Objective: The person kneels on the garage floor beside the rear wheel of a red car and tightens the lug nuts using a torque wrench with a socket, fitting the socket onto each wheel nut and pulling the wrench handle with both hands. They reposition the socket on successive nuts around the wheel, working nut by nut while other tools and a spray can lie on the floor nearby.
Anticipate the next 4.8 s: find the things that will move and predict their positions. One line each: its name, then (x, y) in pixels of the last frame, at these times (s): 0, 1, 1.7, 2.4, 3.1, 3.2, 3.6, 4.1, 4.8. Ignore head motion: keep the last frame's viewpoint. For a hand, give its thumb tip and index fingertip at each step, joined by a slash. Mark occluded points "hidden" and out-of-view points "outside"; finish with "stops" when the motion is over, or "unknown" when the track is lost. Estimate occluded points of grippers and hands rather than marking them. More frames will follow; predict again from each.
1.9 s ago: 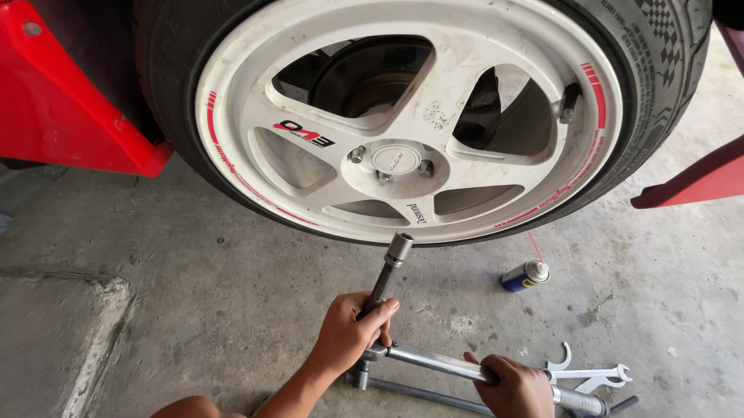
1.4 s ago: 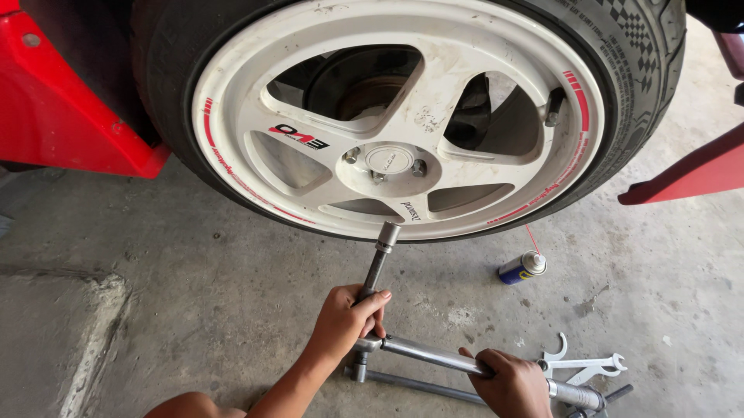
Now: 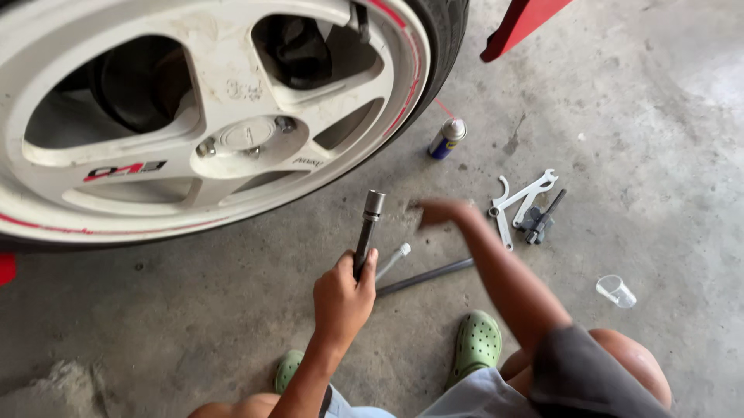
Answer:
chrome torque wrench with extension and socket: (370, 258) (371, 259) (374, 248) (387, 260) (366, 254) (366, 254) (372, 259) (372, 258) (378, 259)
blue spray can with red straw: (446, 139) (495, 222) (528, 224) stops
left hand: (375, 254)/(366, 276) (378, 259)/(369, 281) (384, 247)/(373, 265) (394, 265)/(384, 278) (374, 255)/(362, 280) (374, 255)/(362, 280) (379, 258)/(369, 284) (379, 257)/(368, 285) (384, 261)/(376, 275)
right hand: (414, 235)/(400, 209) (504, 235)/(508, 195) (410, 279)/(379, 235) (381, 274)/(370, 263) (376, 266)/(368, 265) (377, 265)/(368, 263) (379, 270)/(374, 269) (378, 266)/(374, 267) (379, 272)/(375, 260)

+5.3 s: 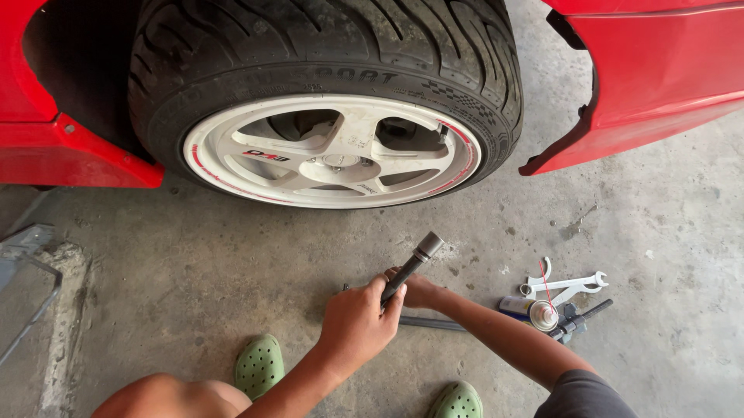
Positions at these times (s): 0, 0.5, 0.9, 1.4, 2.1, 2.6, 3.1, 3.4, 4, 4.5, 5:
left hand: (400, 291)/(390, 291) (403, 294)/(388, 308) stops

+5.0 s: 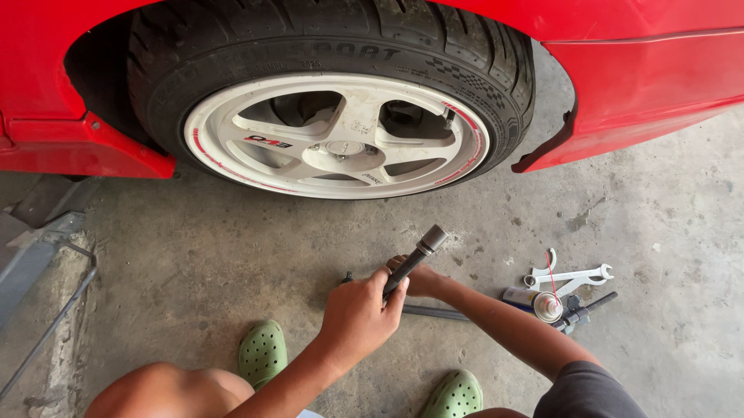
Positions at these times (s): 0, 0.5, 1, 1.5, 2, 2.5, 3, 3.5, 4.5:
chrome torque wrench with extension and socket: (394, 281) (394, 281) (394, 281) (394, 281) (391, 280) (369, 260) (437, 266) (465, 227) (478, 211)
left hand: (404, 284)/(390, 294) (404, 285)/(390, 294) (404, 285)/(390, 293) (403, 285)/(391, 295) (402, 284)/(390, 293) (323, 214)/(312, 240) (356, 215)/(351, 232) (361, 195)/(359, 214) (361, 181)/(359, 204)
right hand: (388, 289)/(385, 276) (389, 289)/(386, 275) (390, 288)/(386, 274) (390, 288)/(386, 273) (390, 286)/(388, 273) (392, 266)/(403, 268) (482, 281)/(495, 281) (512, 234)/(519, 226) (523, 205)/(526, 200)

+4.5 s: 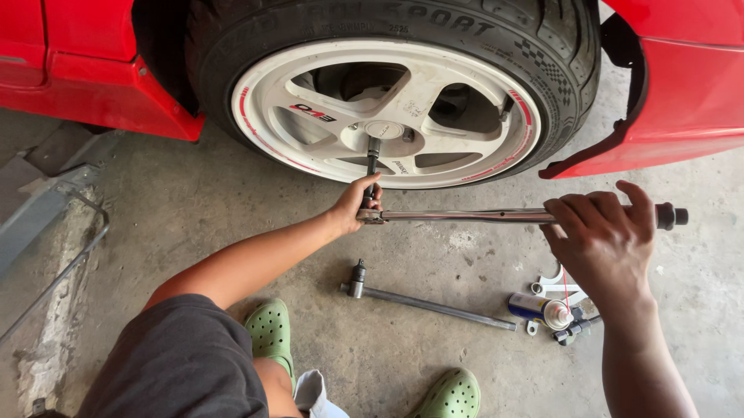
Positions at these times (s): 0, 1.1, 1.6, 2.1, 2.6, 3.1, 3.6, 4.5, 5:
chrome torque wrench with extension and socket: (494, 216) (468, 223) stops
left hand: (380, 171)/(375, 194) (382, 175)/(385, 196) (357, 225)/(339, 243) (315, 235)/(306, 232) (305, 227)/(297, 223) (307, 227)/(297, 224) (307, 227)/(299, 224) (306, 231)/(295, 229) (305, 231)/(293, 231)
right hand: (549, 213)/(554, 208) (492, 238)/(509, 215) (447, 271)/(448, 252) (470, 274)/(482, 272) (503, 263)/(519, 268) (498, 261)/(512, 265) (497, 261)/(511, 264) (490, 262)/(503, 266) (487, 264)/(498, 267)

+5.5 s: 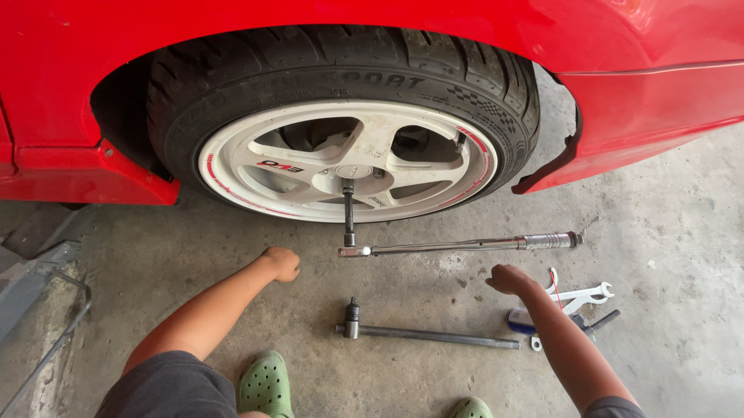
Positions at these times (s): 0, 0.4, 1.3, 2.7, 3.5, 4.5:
chrome torque wrench with extension and socket: (453, 245) (453, 245) (453, 245) (453, 245) (453, 245) (438, 246)
left hand: (298, 271)/(289, 270) (300, 271)/(290, 269) (300, 271)/(291, 268) (301, 270)/(290, 269) (328, 252)/(319, 260) (348, 227)/(346, 237)
right hand: (478, 279)/(492, 280) (478, 279)/(491, 280) (476, 279)/(490, 281) (476, 277)/(489, 279) (443, 297)/(455, 298) (456, 254)/(484, 250)

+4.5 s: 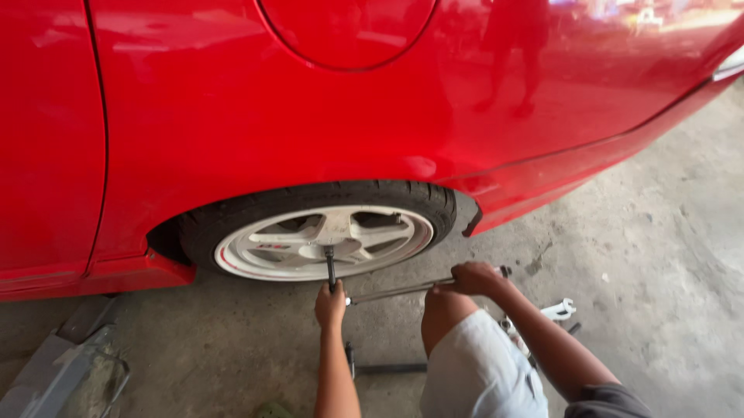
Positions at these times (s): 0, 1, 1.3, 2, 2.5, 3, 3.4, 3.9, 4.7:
left hand: (340, 280)/(340, 289) (340, 262)/(352, 288) (342, 267)/(353, 296) (339, 269)/(350, 297) (336, 268)/(348, 297) (335, 268)/(345, 297) (335, 267)/(346, 297) stops
right hand: (435, 292)/(461, 285) (442, 268)/(466, 280) (451, 271)/(470, 282) (558, 324)/(586, 303) (515, 328)/(545, 321) (509, 329)/(520, 325) (525, 349)/(534, 350) (539, 339)/(556, 330) (470, 250)/(490, 262)

